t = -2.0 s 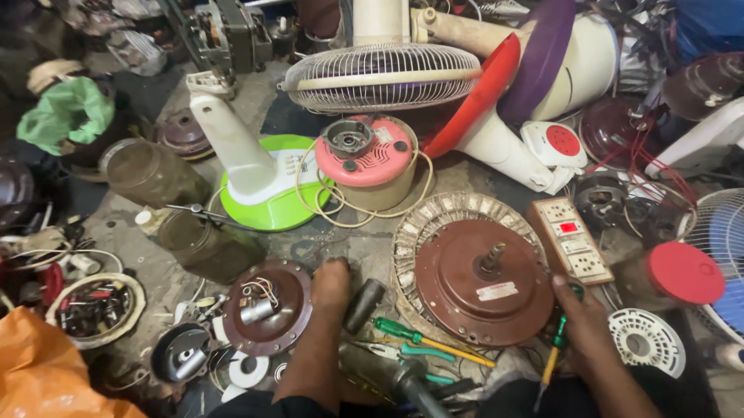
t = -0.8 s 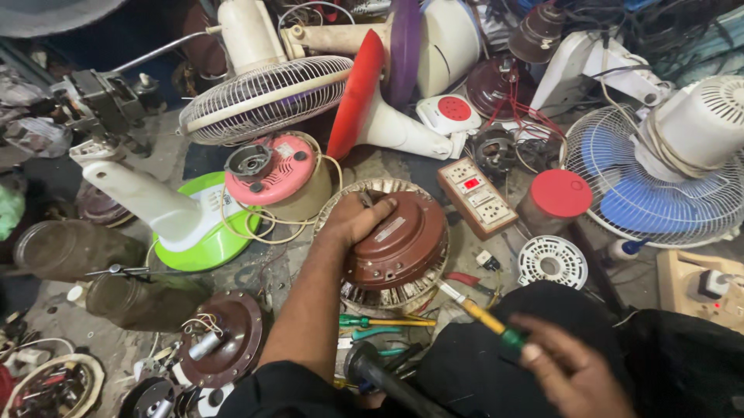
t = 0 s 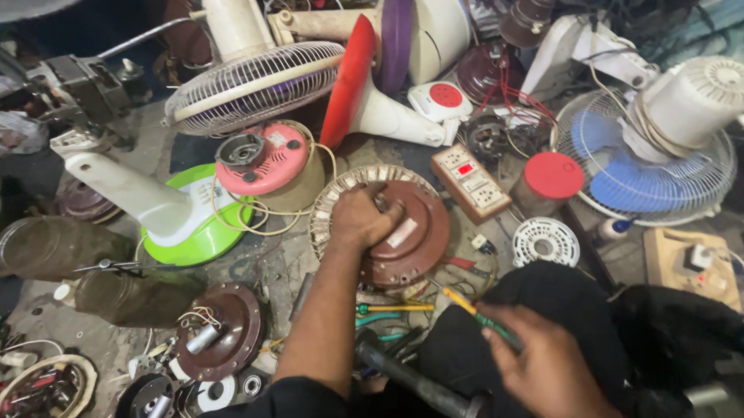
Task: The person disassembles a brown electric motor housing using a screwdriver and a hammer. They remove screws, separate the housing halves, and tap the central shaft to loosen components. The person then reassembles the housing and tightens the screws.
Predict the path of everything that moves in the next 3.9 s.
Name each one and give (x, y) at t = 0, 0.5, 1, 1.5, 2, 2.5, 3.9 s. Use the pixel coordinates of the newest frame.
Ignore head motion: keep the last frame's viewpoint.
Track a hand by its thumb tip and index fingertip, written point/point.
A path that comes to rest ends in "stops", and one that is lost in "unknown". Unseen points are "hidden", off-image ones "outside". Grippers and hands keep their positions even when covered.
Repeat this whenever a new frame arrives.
brown motor housing with shaft: (401, 235) (407, 229) (409, 230) (407, 232) (402, 233) (396, 233) (363, 235)
green-handled screwdriver with yellow shaft: (479, 316) (476, 317) (466, 318) (489, 304) (475, 306) (460, 248) (428, 231)
left hand: (401, 203)/(383, 185) (407, 202)/(388, 183) (409, 204)/(390, 185) (406, 207)/(387, 185) (403, 204)/(385, 185) (401, 203)/(381, 184) (352, 197)/(353, 202)
right hand: (493, 337)/(487, 312) (478, 332)/(483, 320) (471, 326)/(457, 337) (493, 319)/(493, 301) (488, 316)/(472, 325) (431, 272)/(445, 206) (388, 258)/(411, 209)

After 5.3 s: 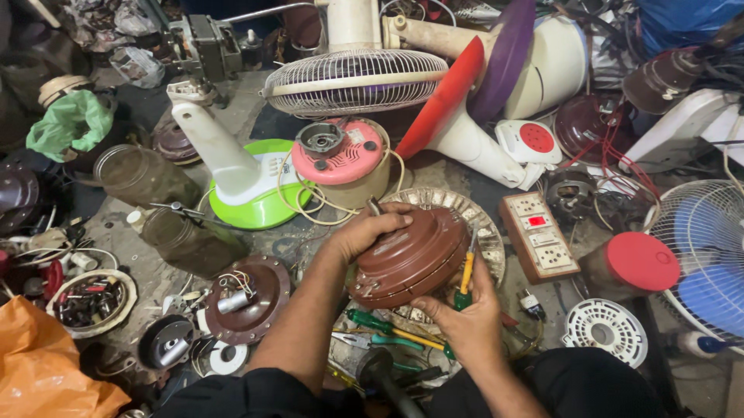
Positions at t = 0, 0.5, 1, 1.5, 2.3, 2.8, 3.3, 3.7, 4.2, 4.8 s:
brown motor housing with shaft: (409, 255) (428, 252) (437, 248) (428, 251) (428, 251) (429, 251) (456, 265) (460, 257) (468, 260) (471, 263)
green-handled screwdriver with yellow shaft: (464, 286) (485, 287) (491, 283) (483, 286) (483, 287) (484, 287) (488, 375) (481, 371) (492, 372) (509, 353)
left hand: (407, 220)/(417, 210) (430, 217)/(430, 214) (439, 214)/(424, 218) (432, 216)/(424, 216) (432, 216)/(420, 214) (432, 217)/(422, 217) (462, 237)/(440, 206) (467, 232)/(441, 202) (474, 234)/(446, 210) (477, 236)/(450, 214)
right hand: (413, 300)/(459, 239) (447, 288)/(477, 251) (466, 282)/(485, 251) (454, 286)/(477, 254) (454, 287)/(475, 252) (455, 287)/(478, 253) (482, 400)/(488, 364) (478, 391)/(478, 361) (492, 388)/(499, 367) (523, 355)/(489, 343)

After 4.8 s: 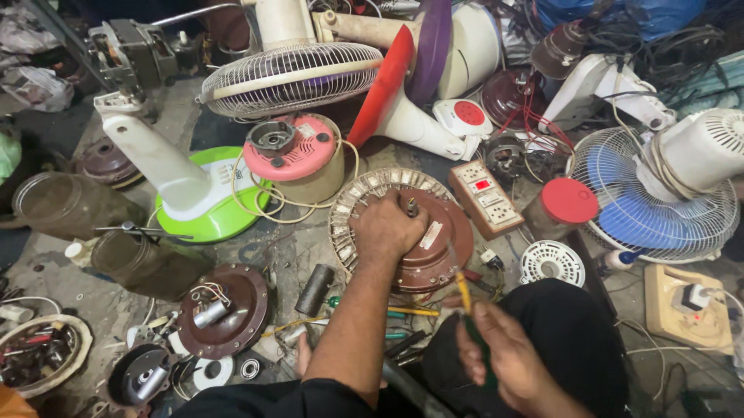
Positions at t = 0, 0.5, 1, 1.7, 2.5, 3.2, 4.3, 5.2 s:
brown motor housing with shaft: (423, 239) (421, 242) (411, 241) (397, 245) (362, 235) (388, 247) (408, 243) (408, 243)
green-handled screwdriver with yellow shaft: (470, 313) (476, 261) (465, 255) (441, 264) (403, 246) (441, 270) (494, 315) hidden
left hand: (425, 213)/(397, 198) (427, 213)/(389, 200) (403, 204)/(373, 206) (374, 213)/(348, 209) (339, 202)/(343, 207) (383, 227)/(358, 204) (278, 286)/(282, 288) (448, 378)/(447, 362)
right hand: (482, 311)/(451, 308) (449, 298)/(471, 241) (428, 289)/(445, 238) (397, 297)/(423, 247) (347, 284)/(407, 214) (404, 310)/(426, 256) (469, 336)/(484, 298) (460, 358)/(452, 353)

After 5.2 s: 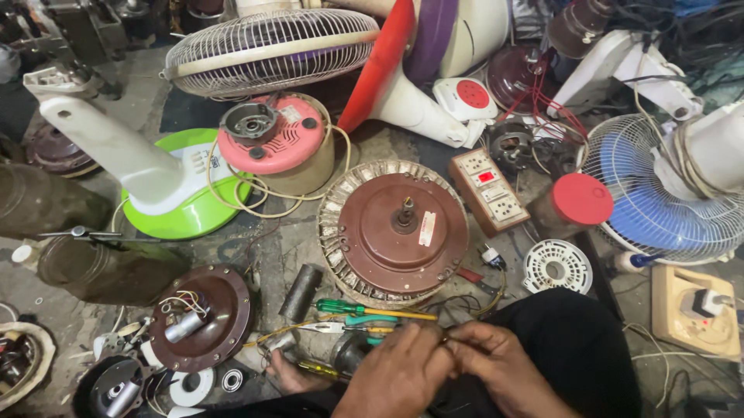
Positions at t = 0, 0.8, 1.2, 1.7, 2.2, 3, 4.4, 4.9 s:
short grey metal pipe: (301, 293) (301, 293) (301, 293) (313, 283) (313, 284) (286, 277) (260, 292) (260, 292)
left hand: (440, 372)/(440, 356) (183, 285)/(154, 273) (185, 287)/(177, 277) (326, 282)/(320, 275) (320, 294)/(318, 280) (285, 301)/(282, 292) (399, 377)/(395, 346) (311, 285)/(315, 284)
right hand: (452, 349)/(444, 342) (474, 289)/(463, 269) (478, 280)/(474, 267) (476, 283)/(470, 267) (477, 285)/(473, 268) (480, 281)/(471, 267) (416, 343)/(417, 332) (415, 359)/(407, 350)

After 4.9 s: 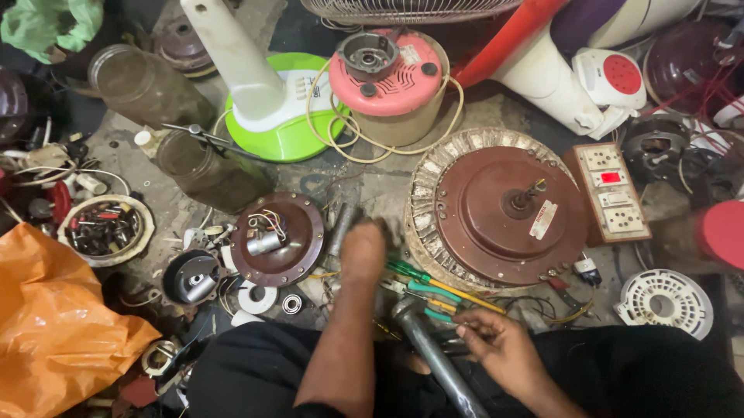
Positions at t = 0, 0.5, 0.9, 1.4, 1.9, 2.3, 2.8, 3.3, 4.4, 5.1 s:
small metal screw: hidden hidden hidden hidden hidden hidden hidden hidden (489, 252) (524, 240)
left hand: (375, 233)/(379, 234) (398, 248)/(400, 245) (397, 244)/(400, 245) (405, 232)/(402, 223) (407, 233)/(404, 228) (425, 191)/(418, 198) (428, 192)/(412, 194) (391, 215)/(386, 216) (476, 252)/(479, 249) (448, 244)/(428, 220)
right hand: (461, 335)/(454, 323) (470, 340)/(459, 325) (457, 333)/(452, 320) (478, 307)/(478, 297) (478, 308)/(478, 300) (472, 312)/(474, 302) (476, 305)/(477, 296) (601, 211)/(608, 197) (500, 265)/(500, 254) (527, 246)/(529, 233)

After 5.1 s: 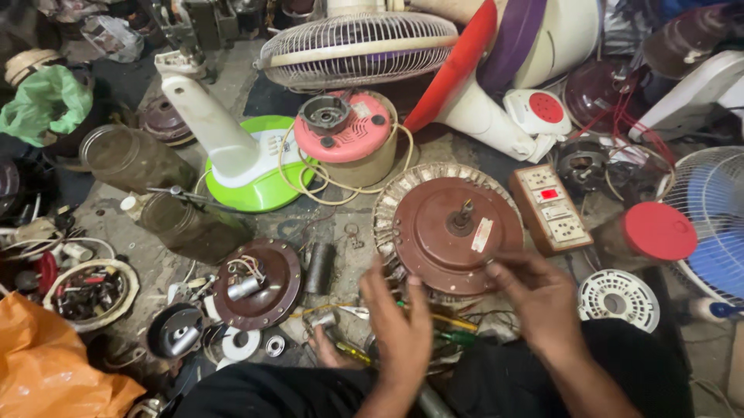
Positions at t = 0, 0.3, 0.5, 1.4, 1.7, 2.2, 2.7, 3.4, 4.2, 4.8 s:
brown motor housing with shaft: (458, 235) (458, 242) (458, 252) (470, 254) (475, 250) (462, 235) (462, 235) (462, 235) (455, 238) (454, 246)
green-handled screwdriver with yellow shaft: (445, 334) (445, 334) (445, 334) (445, 334) (445, 334) (445, 334) (445, 334) (462, 335) (610, 197) (571, 182)
small metal screw: (489, 266) (524, 210) (524, 208) (514, 222) (523, 215) (517, 201) (506, 194) hidden hidden hidden
left hand: (416, 277)/(396, 257) (416, 270)/(390, 251) (395, 256)/(383, 229) (407, 236)/(402, 221) (416, 231)/(411, 219) (362, 328)/(366, 318) (355, 305)/(354, 298) (441, 322)/(440, 314) (396, 258)/(395, 229) (399, 240)/(386, 216)
right hand: (493, 271)/(494, 258) (526, 219)/(529, 210) (528, 211)/(527, 208) (517, 222)/(519, 225) (527, 218)/(532, 221) (520, 202)/(534, 211) (502, 194)/(511, 194) (519, 283)/(516, 277) (638, 200)/(680, 152) (562, 175)/(605, 131)

